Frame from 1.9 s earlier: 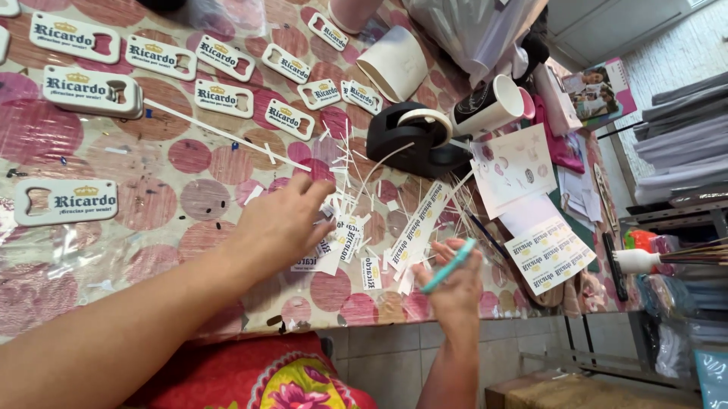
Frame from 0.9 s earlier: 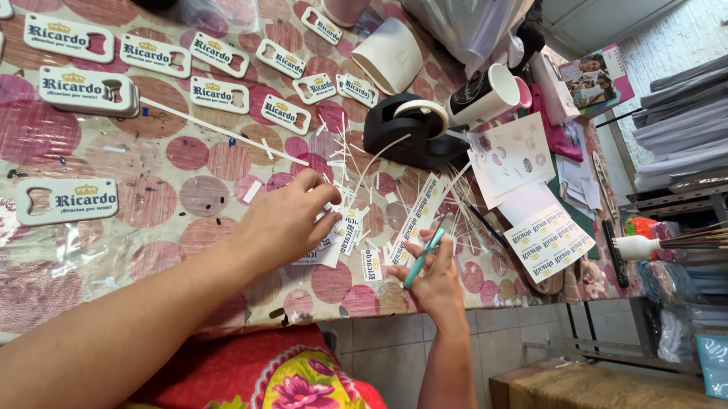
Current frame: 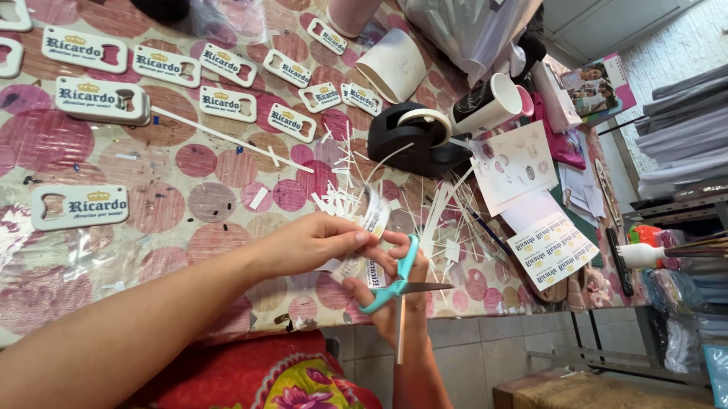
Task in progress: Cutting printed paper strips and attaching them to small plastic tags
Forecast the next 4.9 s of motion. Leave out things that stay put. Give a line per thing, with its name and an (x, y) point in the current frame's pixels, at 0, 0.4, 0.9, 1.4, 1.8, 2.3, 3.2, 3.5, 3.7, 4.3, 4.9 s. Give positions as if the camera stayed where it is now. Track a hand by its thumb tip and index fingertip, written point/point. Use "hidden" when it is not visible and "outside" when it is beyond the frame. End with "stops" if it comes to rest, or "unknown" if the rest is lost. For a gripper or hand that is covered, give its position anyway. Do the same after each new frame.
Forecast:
teal-handled scissors: (399, 287) (429, 270) (435, 263) (472, 258) (474, 254) (429, 266) (361, 269) (362, 269) (363, 266) (512, 245) (358, 283)
printed Ricardo paper strip: (371, 222) (367, 216) (371, 218) (366, 199) (364, 195) (361, 208) (354, 232) (355, 234) (355, 233) (392, 229) (355, 177)
left hand: (368, 242)/(386, 244) (360, 241)/(383, 213) (362, 231)/(376, 200) (363, 238)/(372, 193) (368, 252)/(367, 171) (365, 245)/(373, 233) (357, 220)/(344, 233) (359, 219)/(344, 234) (359, 219)/(345, 234) (349, 238)/(381, 219) (347, 204)/(358, 172)
right hand: (351, 284)/(392, 257) (371, 268)/(404, 249) (373, 260)/(409, 241) (407, 241)/(446, 231) (408, 240)/(447, 228) (377, 250)/(414, 236) (343, 303)/(336, 311) (344, 302)/(336, 311) (339, 299)/(339, 311) (440, 225)/(476, 211) (349, 322)/(333, 314)

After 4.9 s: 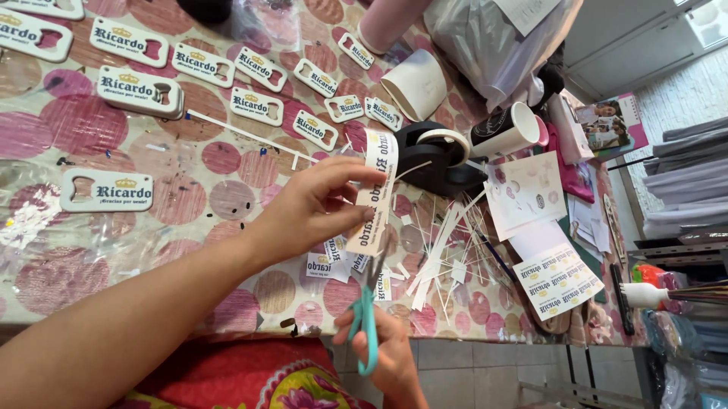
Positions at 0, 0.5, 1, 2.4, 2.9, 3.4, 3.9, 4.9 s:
teal-handled scissors: (369, 293) (370, 283) (371, 279) (384, 294) (377, 307) (381, 304) (389, 296) (394, 286)
printed Ricardo paper strip: (377, 187) (379, 185) (382, 172) (403, 200) (387, 215) (394, 230) (396, 245) (400, 250)
left hand: (369, 214)/(384, 184) (370, 225)/(386, 180) (369, 224)/(386, 178) (377, 261)/(403, 216) (379, 232)/(398, 198) (377, 242)/(397, 200) (381, 255)/(404, 217) (383, 266)/(407, 228)
right hand: (359, 331)/(340, 322) (357, 318)/(340, 323) (354, 315)/(341, 324) (362, 298)/(355, 311) (353, 303)/(350, 317) (351, 318)/(351, 320) (362, 302)/(364, 311) (368, 272)/(371, 289)

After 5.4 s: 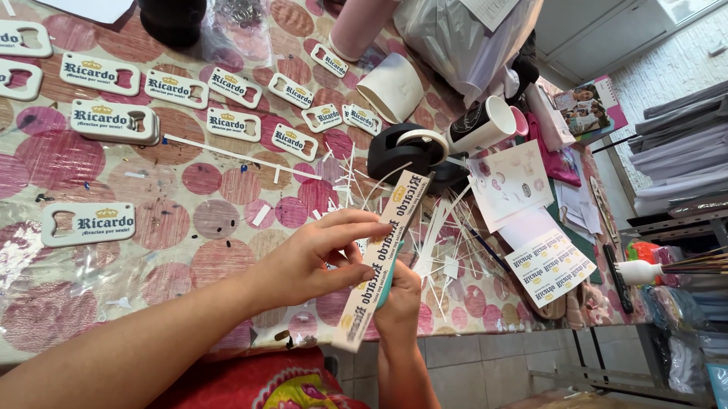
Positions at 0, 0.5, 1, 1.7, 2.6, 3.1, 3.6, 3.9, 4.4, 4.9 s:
teal-handled scissors: (389, 275) (428, 252) (413, 251) (378, 267) (380, 264) (448, 259) (371, 274) (364, 268) stops
printed Ricardo paper strip: (382, 256) (347, 206) (309, 217) (286, 214) (290, 214) (304, 229) (319, 207) (319, 219) (324, 221) (304, 222)
left hand: (367, 271)/(388, 231) (353, 235)/(350, 183) (351, 235)/(354, 232) (347, 214)/(349, 249) (349, 218)/(352, 252) (359, 251)/(348, 250) (341, 203)/(331, 215) (344, 219)/(328, 230) stops
right hand: (359, 268)/(368, 289) (365, 271)/(389, 246) (398, 285)/(375, 260) (361, 299)/(348, 302) (361, 298)/(349, 304) (382, 266)/(405, 241) (358, 306)/(338, 296) (348, 303)/(336, 307) stops

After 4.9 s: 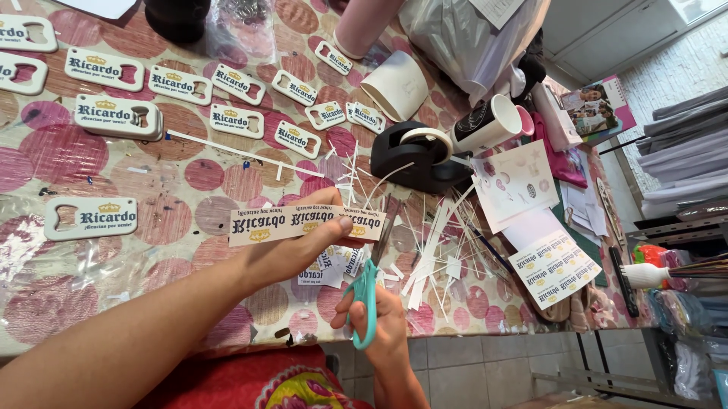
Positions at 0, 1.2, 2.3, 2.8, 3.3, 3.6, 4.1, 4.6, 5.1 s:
teal-handled scissors: (371, 267) (453, 269) (365, 271) (364, 268) (366, 270) (366, 270) (363, 269) (447, 271) (373, 288)
printed Ricardo paper strip: (307, 222) (335, 240) (350, 226) (348, 225) (332, 226) (332, 226) (331, 226) (354, 257) (361, 224)
left hand: (351, 220)/(335, 228) (358, 254)/(373, 246) (353, 221)/(343, 234) (354, 220)/(342, 235) (355, 222)/(344, 236) (356, 223)/(346, 235) (354, 223)/(345, 235) (370, 268)/(375, 259) (356, 226)/(354, 233)
right hand: (354, 301)/(340, 309) (387, 272)/(407, 251) (349, 304)/(338, 311) (344, 302)/(338, 314) (348, 304)/(336, 314) (349, 305)/(337, 314) (344, 303)/(338, 315) (383, 277)/(406, 256) (364, 326)/(346, 328)

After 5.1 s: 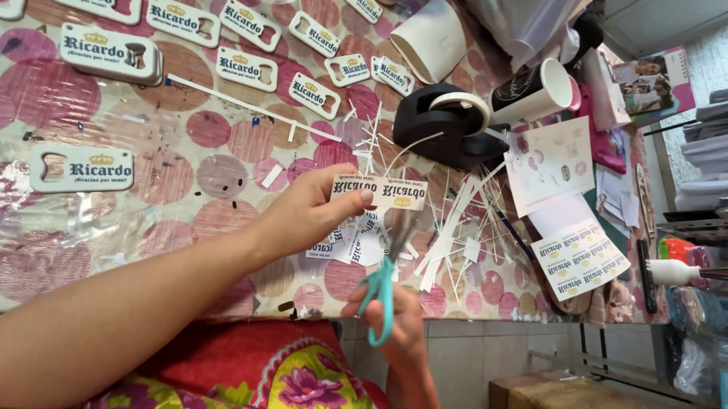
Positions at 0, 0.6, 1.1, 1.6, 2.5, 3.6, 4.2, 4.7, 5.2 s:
teal-handled scissors: (388, 267) (378, 248) (377, 246) (376, 249) (374, 248) (472, 250) stops
printed Ricardo paper strip: (379, 192) (384, 206) (383, 205) (362, 201) (362, 203) (283, 307) (358, 296) (358, 265) (389, 251)
white Ricardo bottle-opener tag: (81, 168) (81, 168) (81, 168) (81, 168) (81, 168) (81, 168) (100, 227) (117, 276) (280, 236)
left hand: (373, 195)/(370, 201) (376, 209)/(368, 222) (375, 208)/(368, 221) (375, 207)/(369, 219) (378, 210)/(366, 224) (290, 341)/(280, 333) (81, 190)/(108, 127) (93, 310)/(120, 276) (266, 231)/(258, 213)
right hand: (373, 302)/(353, 299) (359, 285)/(347, 292) (356, 283)/(347, 294) (356, 283)/(346, 299) (354, 282)/(349, 302) (319, 334)/(297, 318) (348, 298)/(357, 290) (363, 270)/(374, 257) (388, 261)/(406, 230)

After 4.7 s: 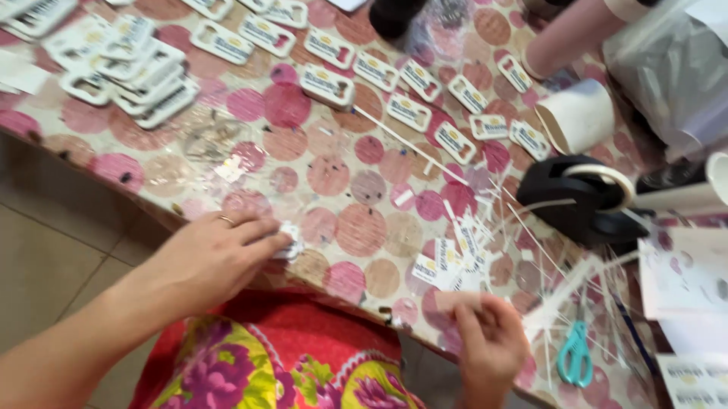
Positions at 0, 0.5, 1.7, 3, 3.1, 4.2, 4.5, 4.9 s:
printed Ricardo paper strip: (457, 301) (495, 296) (471, 211) stops
white Ricardo bottle-opener tag: (284, 240) (408, 247) (474, 211) stops
left hand: (263, 259)/(285, 241) (398, 240)/(396, 224) (463, 217)/(482, 197) (460, 205)/(479, 190) (460, 205)/(479, 190) (463, 219)/(486, 183) (461, 209)/(483, 188) (460, 209)/(481, 189)
right hand: (461, 308)/(475, 300) (492, 306)/(517, 282) (479, 218)/(499, 214) (475, 222)/(510, 209) (475, 222)/(510, 210) (480, 222)/(514, 212) stops

